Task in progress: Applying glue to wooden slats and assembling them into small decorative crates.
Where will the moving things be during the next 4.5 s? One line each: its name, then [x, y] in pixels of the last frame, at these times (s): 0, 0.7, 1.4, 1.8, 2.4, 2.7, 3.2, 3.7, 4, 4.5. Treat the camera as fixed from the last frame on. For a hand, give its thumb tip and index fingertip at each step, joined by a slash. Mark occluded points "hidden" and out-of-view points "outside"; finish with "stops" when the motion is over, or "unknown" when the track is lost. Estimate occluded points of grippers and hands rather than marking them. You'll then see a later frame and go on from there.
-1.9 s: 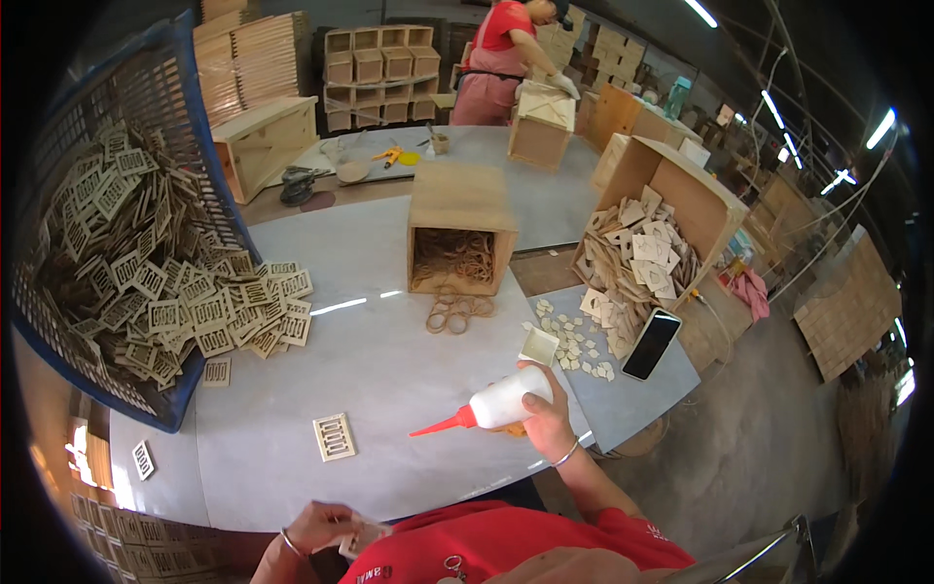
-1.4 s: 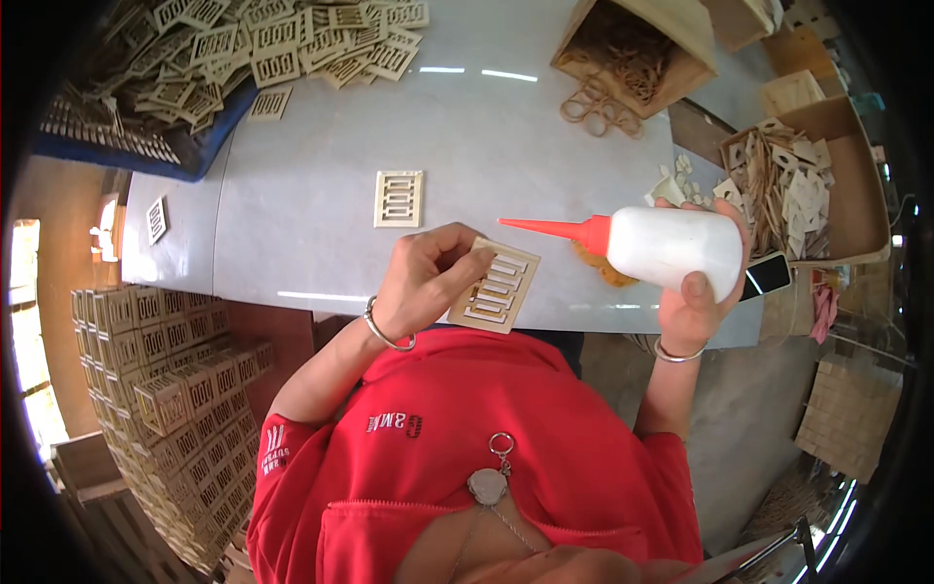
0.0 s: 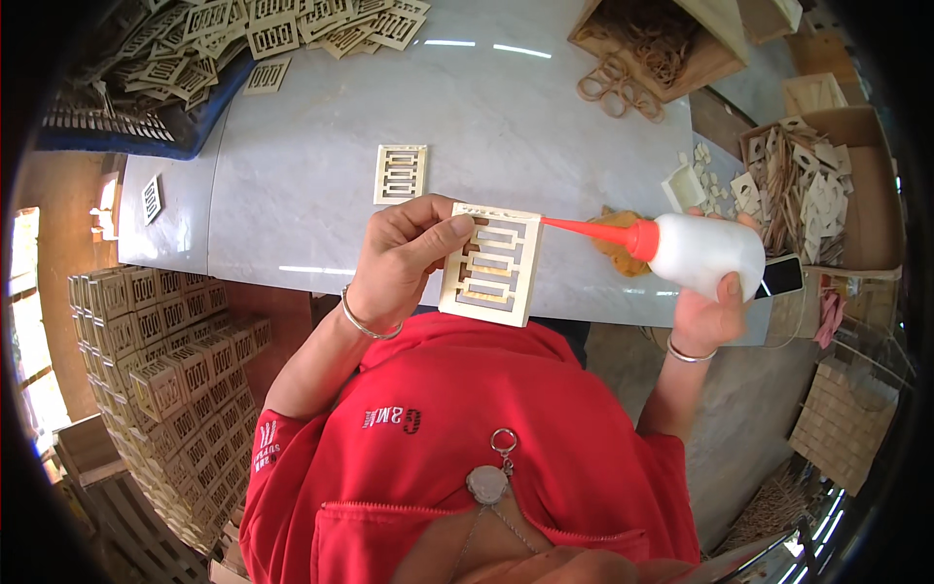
white glue bottle with red nozzle: [696, 253] [687, 261] [686, 266] [688, 251] [680, 224] [672, 216] [677, 248] [668, 246] [652, 249] [641, 253]
slotted wooden panel: [490, 264] [486, 244] [380, 201] [381, 186] stops
slotted wooden panel: [267, 74] [267, 74] [267, 74] [267, 74] [275, 103] [228, 129] [235, 141] [409, 231] [465, 275] [460, 282]
left hand: [461, 222]/[475, 228] [448, 197]/[467, 208] [360, 176]/[365, 179] [362, 159]/[350, 163] [297, 118]/[271, 107] [240, 143]/[235, 142] [228, 154]/[231, 151] [395, 200]/[397, 168] [458, 246]/[454, 191] [452, 250]/[447, 195]
right hand: [732, 278]/[742, 211] [725, 281]/[728, 207] [728, 289]/[717, 219] [725, 269]/[709, 211] [715, 234]/[697, 188] [710, 224]/[688, 180] [718, 263]/[700, 211] [712, 267]/[703, 197] [693, 284]/[714, 189] [671, 287]/[710, 192]

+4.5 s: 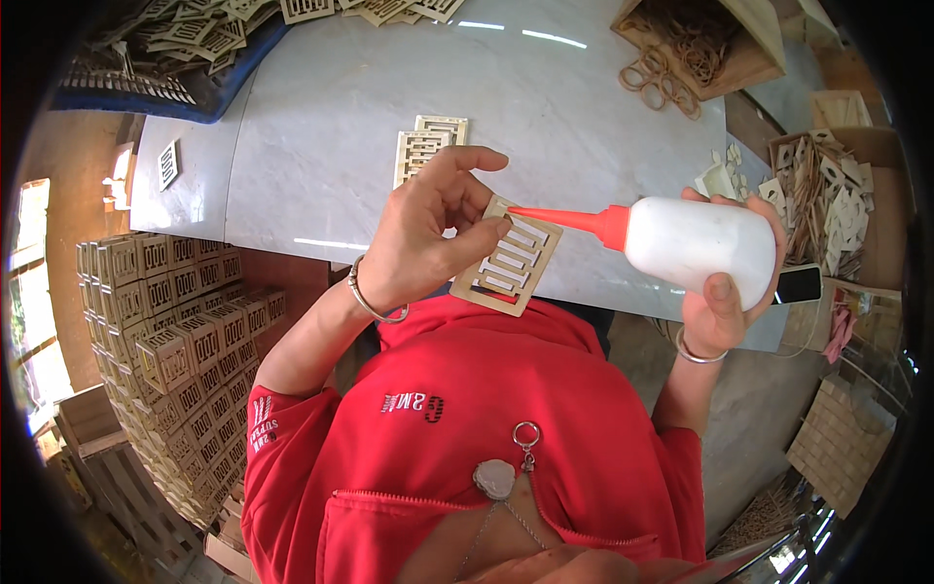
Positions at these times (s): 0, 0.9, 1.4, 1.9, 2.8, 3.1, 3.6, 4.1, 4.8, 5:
white glue bottle with red nozzle: [689, 244] [714, 247] [703, 270] [702, 281] [700, 240] [704, 233] [699, 234] [719, 208] [721, 219] [733, 232]
slotted wooden panel: [508, 257] [505, 243] [500, 228] [459, 196] [407, 177] stops
slotted wooden panel: [382, 10] [382, 10] [382, 10] [382, 10] [382, 10] [391, 13] [372, 33] [514, 146] [557, 216] [555, 212]
left hand: [499, 224]/[495, 167] [482, 198]/[478, 148] [472, 183]/[469, 138] [429, 160]/[424, 126] [379, 46]/[377, 29] [370, 33]/[377, 15] [360, 44]/[360, 44] [478, 144]/[476, 140] [517, 212]/[515, 208] [517, 210]/[516, 204]
right hand: [719, 279]/[755, 191] [752, 273]/[756, 206] [743, 294]/[749, 218] [741, 311]/[739, 226] [735, 255]/[723, 204] [738, 241]/[725, 201] [734, 246]/[723, 203] [764, 232]/[765, 176] [751, 248]/[780, 178] [762, 261]/[788, 196]

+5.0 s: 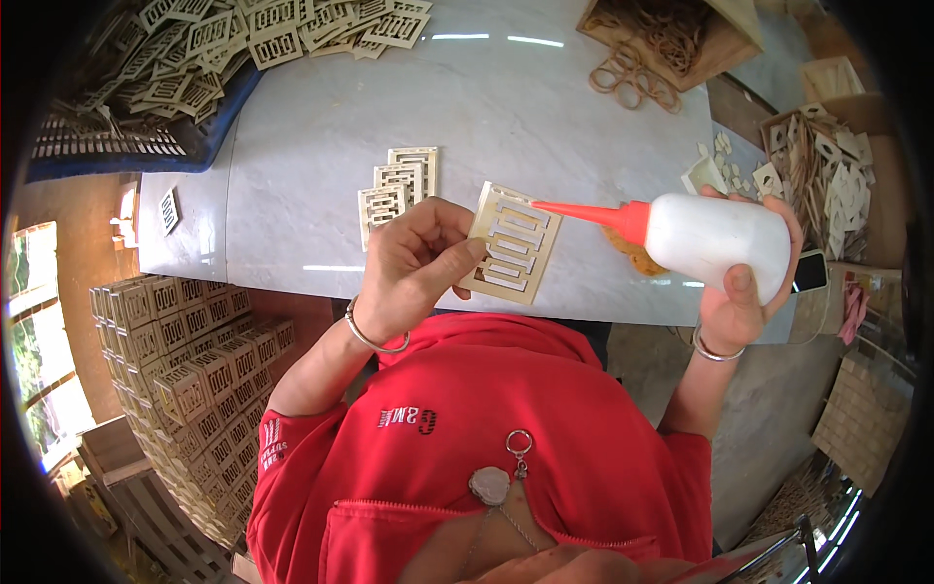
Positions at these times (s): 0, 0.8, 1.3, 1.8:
white glue bottle with red nozzle: [708, 239] [720, 244] [712, 276] [725, 237]
slotted wooden panel: [509, 244] [522, 239] [515, 228] [514, 222]
left hand: [477, 243]/[477, 236] [473, 231]/[482, 227] [466, 222]/[476, 216] [468, 224]/[474, 222]
right hand: [739, 270]/[770, 190] [759, 265]/[760, 201] [751, 303]/[758, 220] [767, 264]/[751, 228]

